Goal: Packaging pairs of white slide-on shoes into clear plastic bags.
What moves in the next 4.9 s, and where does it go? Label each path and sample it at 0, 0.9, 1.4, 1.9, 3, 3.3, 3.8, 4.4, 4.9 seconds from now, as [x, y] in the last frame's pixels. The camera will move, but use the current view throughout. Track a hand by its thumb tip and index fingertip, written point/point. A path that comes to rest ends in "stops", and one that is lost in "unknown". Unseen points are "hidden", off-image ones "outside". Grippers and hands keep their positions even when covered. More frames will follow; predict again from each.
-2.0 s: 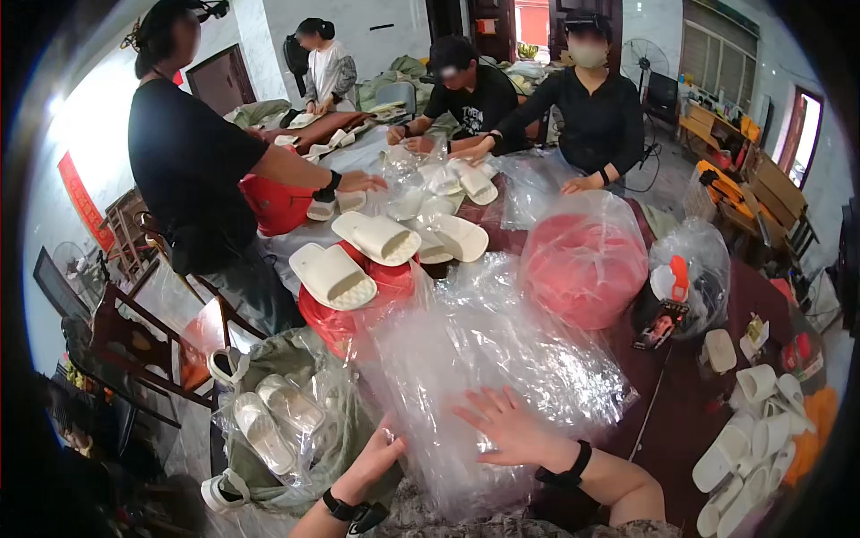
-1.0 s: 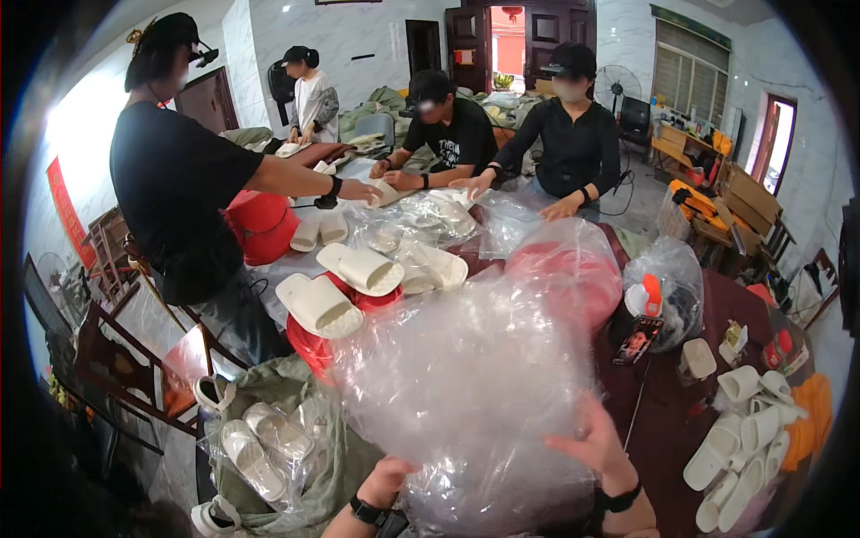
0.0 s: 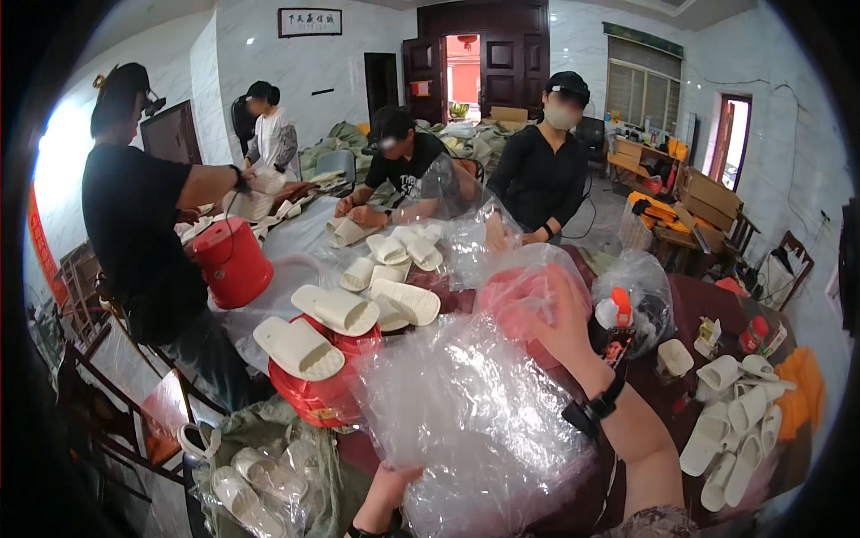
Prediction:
stack of clear plastic bags: [470, 420] [456, 424] [457, 426] [472, 414] [484, 440] [479, 440] [479, 447] [474, 449] [469, 466]
left hand: [421, 469]/[419, 457] [390, 471]/[396, 466] [404, 472]/[406, 461] [402, 478]/[407, 482] [430, 486]/[429, 473] [418, 487]/[423, 477] [410, 472]/[415, 464] [377, 468]/[366, 451] [397, 488]/[394, 473]
right hand: [524, 321]/[542, 274] [606, 290]/[596, 221] [450, 164]/[462, 131] [511, 248]/[518, 249] [477, 469]/[470, 426] [420, 490]/[431, 445] [549, 416]/[568, 366] [525, 413]/[552, 365] [520, 440]/[531, 413]

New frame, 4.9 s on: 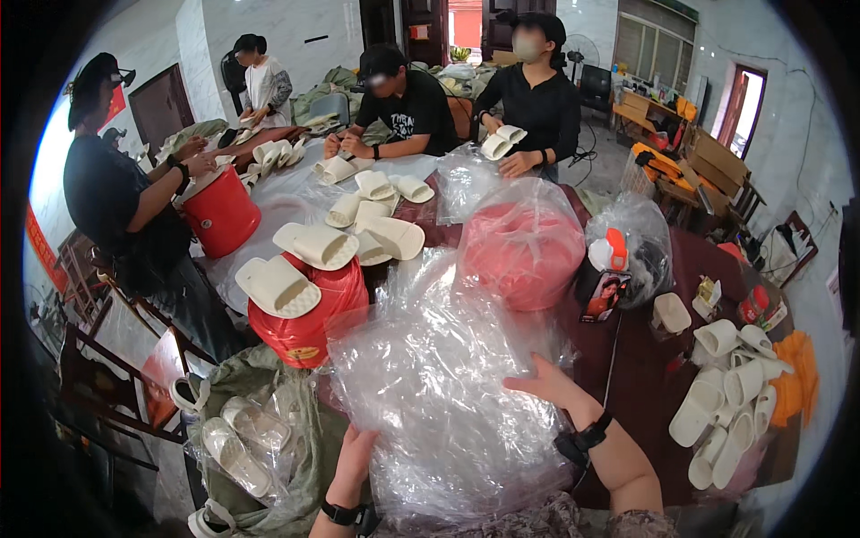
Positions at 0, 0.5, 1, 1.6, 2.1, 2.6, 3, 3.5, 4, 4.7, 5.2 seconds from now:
stack of clear plastic bags: [450, 410] [346, 422] [431, 388] [441, 391] [477, 313] [444, 349] [454, 348] [455, 345] [470, 347] [478, 351] [475, 365]
red twine roll wrapped in clear plastic: [523, 249] [523, 249] [523, 249] [523, 249] [523, 249] [523, 249] [523, 249] [523, 249] [523, 249] [530, 221] [526, 239]
left hand: [377, 431]/[376, 415] [354, 433]/[359, 429] [360, 405]/[367, 409] [366, 414]/[368, 408] [420, 323]/[402, 315] [468, 322]/[452, 310] [451, 314]/[450, 323] [493, 320]/[443, 301] [494, 334]/[499, 294] [493, 360]/[510, 310] [495, 360]/[503, 310]
right hand: [504, 385]/[518, 356] [435, 494]/[416, 441] [485, 363]/[485, 343] [509, 397]/[506, 396] [530, 309]/[530, 301] [488, 333]/[484, 312] [497, 307]/[496, 285] [497, 281]/[494, 272] [508, 266]/[504, 262] [553, 194]/[555, 197] [513, 260]/[518, 259]

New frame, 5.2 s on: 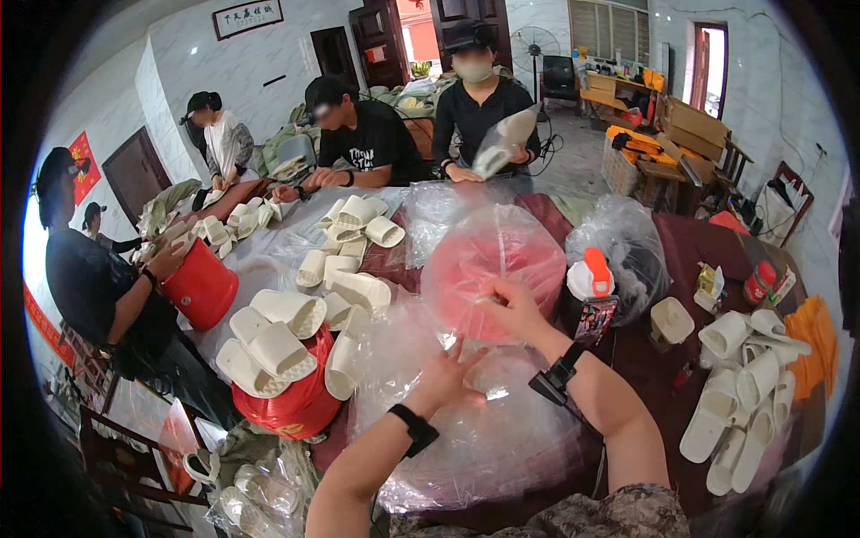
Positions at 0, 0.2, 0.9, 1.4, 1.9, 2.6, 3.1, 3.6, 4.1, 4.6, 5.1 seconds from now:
stack of clear plastic bags: [464, 410] [461, 425] [426, 497] outside stops
white slide shoe: [273, 344] [273, 344] [273, 344] [271, 338] [209, 310] [443, 520] [462, 459] [521, 475] [531, 469] [565, 445] [511, 445]
white slide shoe: [290, 311] [290, 311] [290, 311] [291, 313] [288, 363] [483, 506] [514, 454] [514, 454] [504, 481] [494, 433] [464, 438]
left hand: [483, 403]/[485, 349] [472, 403]/[459, 363] [420, 450]/[396, 416] [303, 354]/[263, 317] [258, 349]/[215, 294] [470, 519]/[407, 446] [440, 432]/[456, 424] [516, 483]/[519, 460] [484, 461]/[472, 430] [470, 440]/[453, 411] [447, 442]/[421, 411]
right hand: [482, 302]/[488, 300] [482, 328]/[485, 318] [488, 481]/[478, 445] [480, 500]/[482, 466] [477, 503]/[484, 466] [529, 452]/[523, 418] [558, 410]/[556, 398] [555, 459]/[561, 436] [550, 463]/[559, 440] [584, 435]/[592, 417] [508, 445]/[527, 426]

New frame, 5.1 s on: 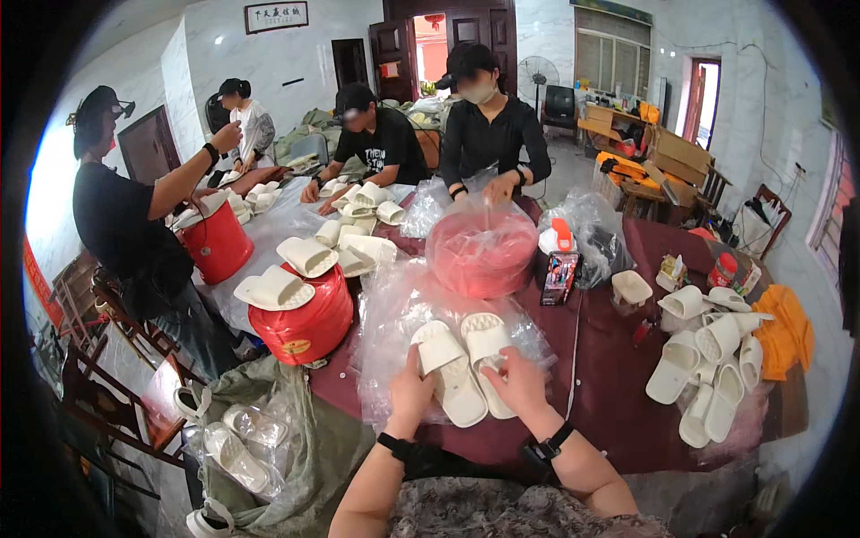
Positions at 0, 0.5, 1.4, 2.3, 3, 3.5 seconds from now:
white slide shoe: [490, 360] [498, 350] [493, 384] [478, 339] [469, 360] [475, 385]
white slide shoe: [449, 373] [465, 377] [468, 432] [438, 366] [430, 376] [431, 402]
clear plastic bag: hidden [432, 358] [443, 354] [455, 377] [454, 387] [456, 415]
left hand: [434, 373]/[413, 344] [449, 404]/[440, 364] [419, 359]/[419, 356] [481, 471]/[493, 463] [422, 428]/[401, 401] [407, 437]/[425, 435]
right hand: [488, 369]/[505, 354] [473, 366]/[490, 364] [482, 418]/[491, 414] [450, 352]/[464, 358] [524, 400]/[526, 403] [498, 421]/[502, 400]

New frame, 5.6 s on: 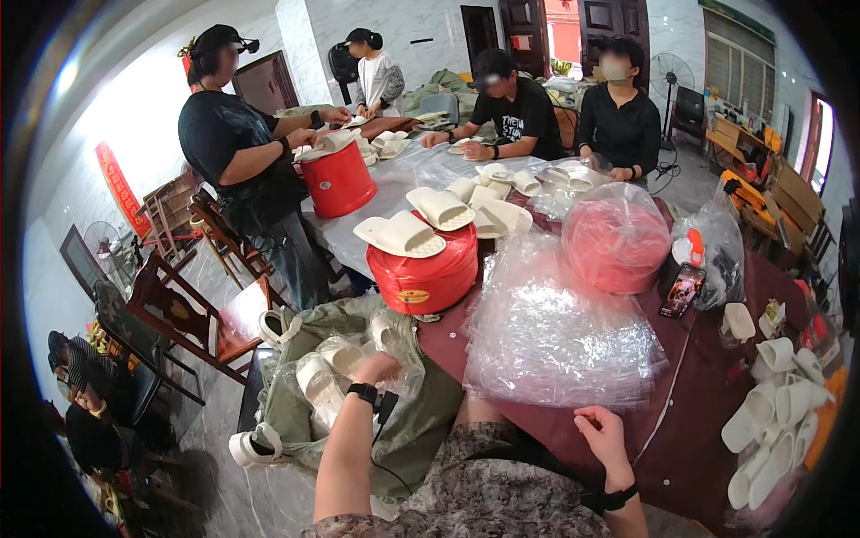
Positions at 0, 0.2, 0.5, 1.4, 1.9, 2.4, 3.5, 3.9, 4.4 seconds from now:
white slide shoe: [386, 339] [385, 335] [388, 332] hidden hidden hidden [406, 332] stops
white slide shoe: [347, 359] [347, 353] [346, 352] hidden hidden hidden [369, 351] stops
white slide shoe: [441, 207] [441, 207] [441, 207] [466, 204] [459, 225] [532, 274] [597, 343] [597, 343] [601, 320]
white slide shoe: [399, 234] [399, 234] [399, 234] [399, 234] [422, 257] [508, 208] [558, 321] [552, 320] [558, 332]
clear plastic bag: [367, 352] [366, 347] [365, 345] hidden hidden hidden [388, 345] stops
left hand: [420, 365]/[415, 368] [417, 376]/[415, 375] [408, 375]/[403, 367] [456, 216]/[435, 206] [438, 238]/[428, 235] [461, 200]/[491, 223] [551, 378]/[550, 346] [552, 380]/[549, 348] [556, 385]/[553, 353]
right hand: [591, 420]/[593, 415] [590, 420]/[591, 416] [581, 420]/[582, 416] [588, 423]/[591, 419] [581, 421]/[584, 416] [583, 418]/[584, 414] [579, 418]/[581, 413] [590, 388]/[595, 377] [585, 349]/[584, 314]

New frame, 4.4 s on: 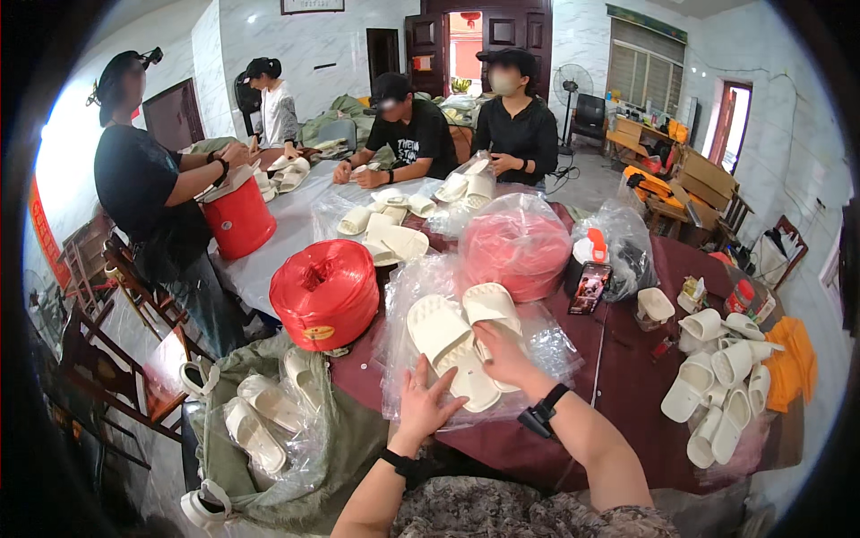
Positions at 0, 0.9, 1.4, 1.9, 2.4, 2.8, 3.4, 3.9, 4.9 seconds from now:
white slide shoe: [494, 330] [500, 327] [528, 346] [585, 359] [522, 392] [541, 388] [547, 366] [513, 360] [502, 365]
white slide shoe: [451, 351] [467, 356] [495, 378] [596, 378] [490, 445] [504, 435] [500, 400] [464, 390] [445, 368]
clear plastic bag: hidden hidden [458, 354] [473, 362] [477, 349] [477, 346] [479, 354] [480, 367] [471, 387]
left hand: [465, 401]/[453, 371] [454, 394]/[435, 371] [457, 406]/[446, 380] [456, 397]/[460, 389] [449, 367]/[449, 361] [455, 374]/[459, 366] [482, 386]/[490, 371] [513, 438]/[530, 421] [438, 431]/[407, 406]
right hand: [485, 360]/[476, 327] [484, 347]/[492, 340] [515, 366]/[527, 372] [603, 380]/[594, 381] [516, 439]/[525, 433] [524, 427]/[539, 427] [519, 391]/[533, 399] [486, 387]/[501, 391] [559, 478]/[540, 470]

